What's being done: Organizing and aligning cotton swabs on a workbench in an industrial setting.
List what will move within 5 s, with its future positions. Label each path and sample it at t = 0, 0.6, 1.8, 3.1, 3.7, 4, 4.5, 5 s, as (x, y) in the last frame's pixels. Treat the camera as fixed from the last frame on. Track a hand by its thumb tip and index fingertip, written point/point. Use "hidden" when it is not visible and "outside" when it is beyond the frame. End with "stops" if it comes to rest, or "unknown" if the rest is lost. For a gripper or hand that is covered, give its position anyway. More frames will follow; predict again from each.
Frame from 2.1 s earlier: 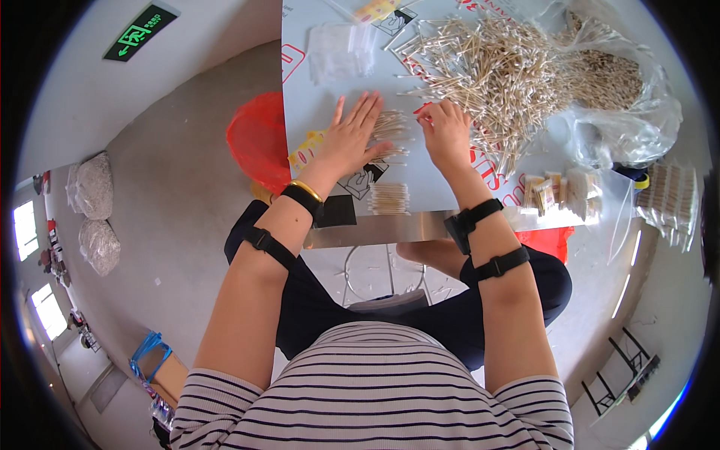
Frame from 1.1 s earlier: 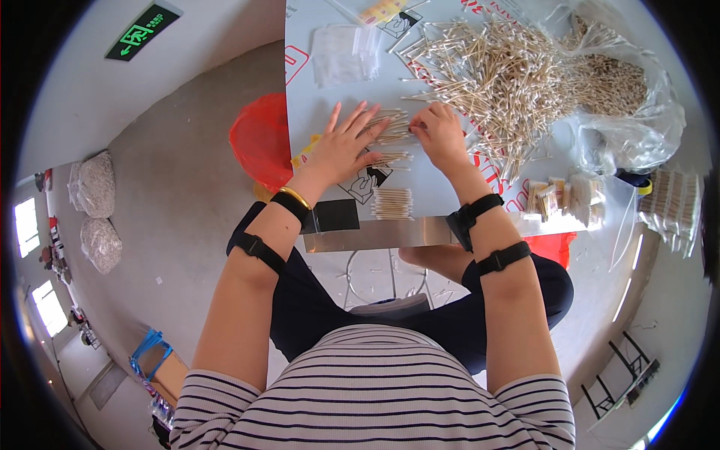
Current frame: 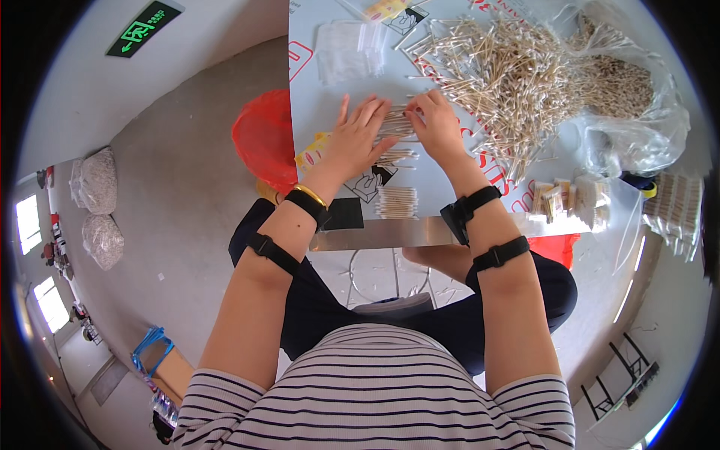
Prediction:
left hand: (396, 139)/(388, 101) (414, 160)/(398, 114) (373, 184)/(372, 154) (378, 180)/(381, 159) (394, 175)/(395, 147) (400, 177)/(394, 142) (404, 136)/(394, 97) (385, 152)/(373, 111)
right hand: (411, 115)/(412, 111) (444, 154)/(442, 150) (409, 153)/(410, 148) (434, 162)/(433, 157) (428, 158)/(428, 155) (427, 158)/(429, 154) (431, 156)/(430, 153) (429, 156)/(435, 132)

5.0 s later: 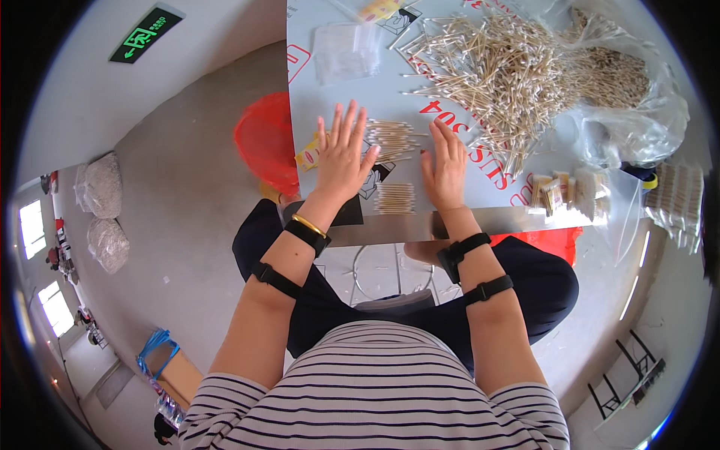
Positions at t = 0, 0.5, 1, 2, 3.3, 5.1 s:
left hand: (382, 149)/(369, 109) (404, 155)/(389, 110) (398, 154)/(373, 110) (389, 188)/(364, 147) (380, 166)/(356, 123) (407, 152)/(389, 108)
right hand: (426, 152)/(431, 128) (418, 155)/(432, 122) (388, 150)/(408, 114) (391, 147)/(400, 111) (394, 160)/(399, 121) (409, 157)/(426, 122)

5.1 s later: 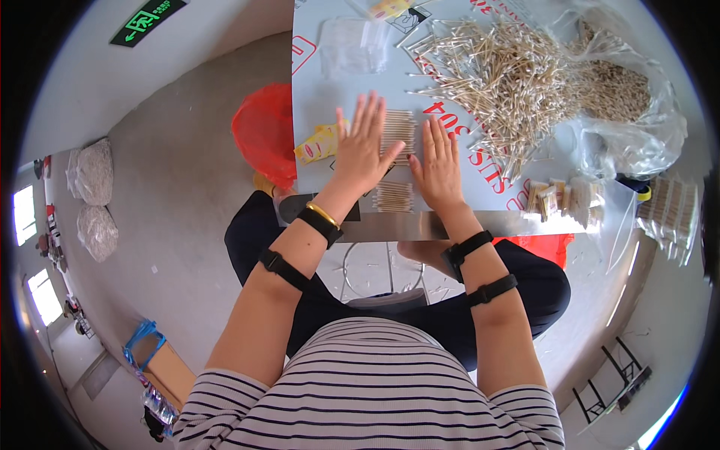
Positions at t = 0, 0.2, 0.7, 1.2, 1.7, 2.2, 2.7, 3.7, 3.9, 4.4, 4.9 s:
row of wooden cotton swabs: (397, 135) (393, 134) (396, 135) (399, 135) (402, 139) (404, 145) (406, 147) (420, 151) stops
small pinch of cotton swabs: hidden hidden hidden hidden hidden hidden hidden (446, 84) (434, 77) (413, 107) (411, 106)
left hand: (408, 151)/(393, 106) (390, 145)/(365, 106) (384, 172)/(359, 130) (403, 157)/(393, 119) (405, 144)/(408, 115) (408, 156)/(406, 120) (400, 147)/(407, 118) (433, 99)/(436, 79) (420, 92)/(420, 83) (390, 109)/(392, 102) (406, 102)/(406, 84)
right hand: (409, 156)/(429, 122) (405, 149)/(426, 114) (411, 167)/(427, 132) (428, 177)/(445, 147) unknown

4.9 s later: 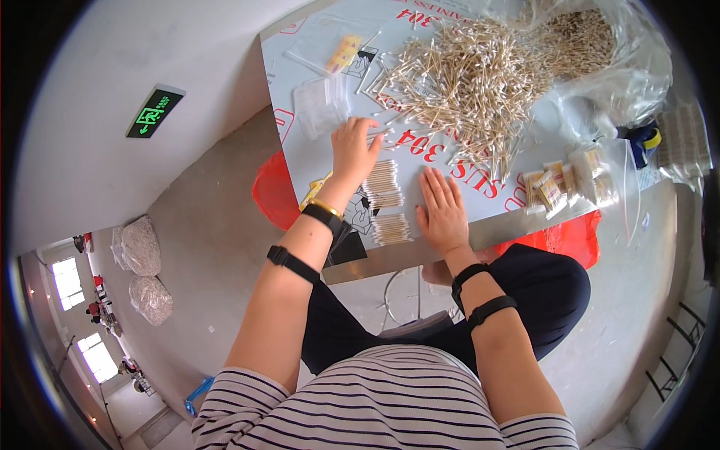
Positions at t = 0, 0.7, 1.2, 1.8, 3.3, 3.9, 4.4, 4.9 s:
left hand: (383, 140)/(378, 123) (370, 115)/(365, 114) (367, 145)/(366, 136) (390, 187)/(372, 154) (377, 175)/(356, 151) unknown
right hand: (421, 207)/(425, 174) (416, 206)/(420, 172) (419, 205)/(423, 172) (423, 206)/(425, 172) (401, 153)/(390, 141) (392, 171)/(387, 143) (389, 176)/(383, 148) (414, 125)/(403, 114)

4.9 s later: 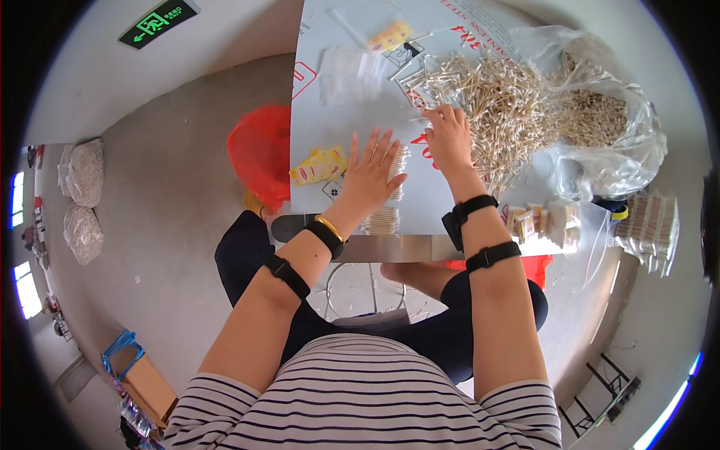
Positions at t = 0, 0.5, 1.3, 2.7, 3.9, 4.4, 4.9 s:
single cotton swab: (417, 119) (393, 128) (395, 139) hidden hidden hidden hidden
left hand: (405, 175)/(397, 141) (400, 163)/(390, 129) (385, 161)/(386, 127) (393, 141)/(392, 139) (390, 147)/(393, 142) (366, 202)/(367, 195) (360, 233)/(362, 223)
right hand: (431, 130)/(425, 116) (402, 125)/(404, 119) (409, 134)/(413, 130) (495, 192)/(494, 183) (485, 188)/(485, 183) (469, 159)/(468, 159) (454, 154)/(458, 153)

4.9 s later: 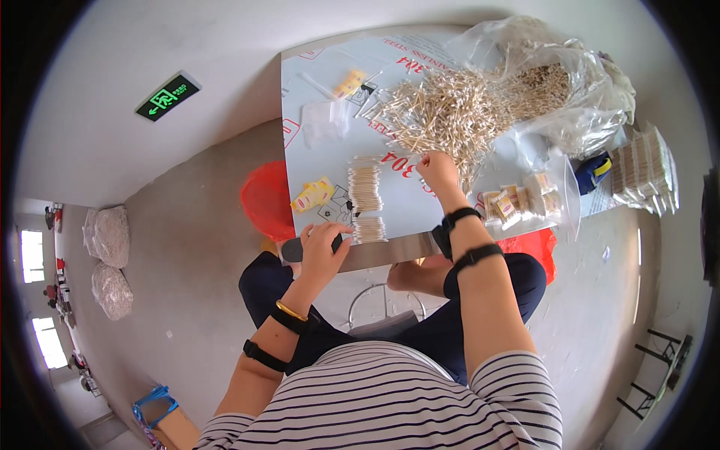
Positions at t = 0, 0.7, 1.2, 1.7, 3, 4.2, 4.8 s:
single cotton swab: hidden hidden (370, 110) (370, 127) hidden hidden hidden
single cotton swab: hidden hidden hidden hidden (391, 159) (403, 221) (589, 263)
left hand: (351, 239)/(351, 231) (362, 235)/(362, 228) (341, 253)/(341, 245) (351, 259)/(352, 250) (378, 193)/(365, 163) (397, 207)/(403, 212) (353, 226)/(363, 225)
right hand: (424, 163)/(429, 162) (533, 226)/(541, 218) (389, 111)/(375, 103) (378, 124)/(377, 119) (399, 156)/(398, 152) (407, 228)/(401, 225) (584, 272)/(586, 269)

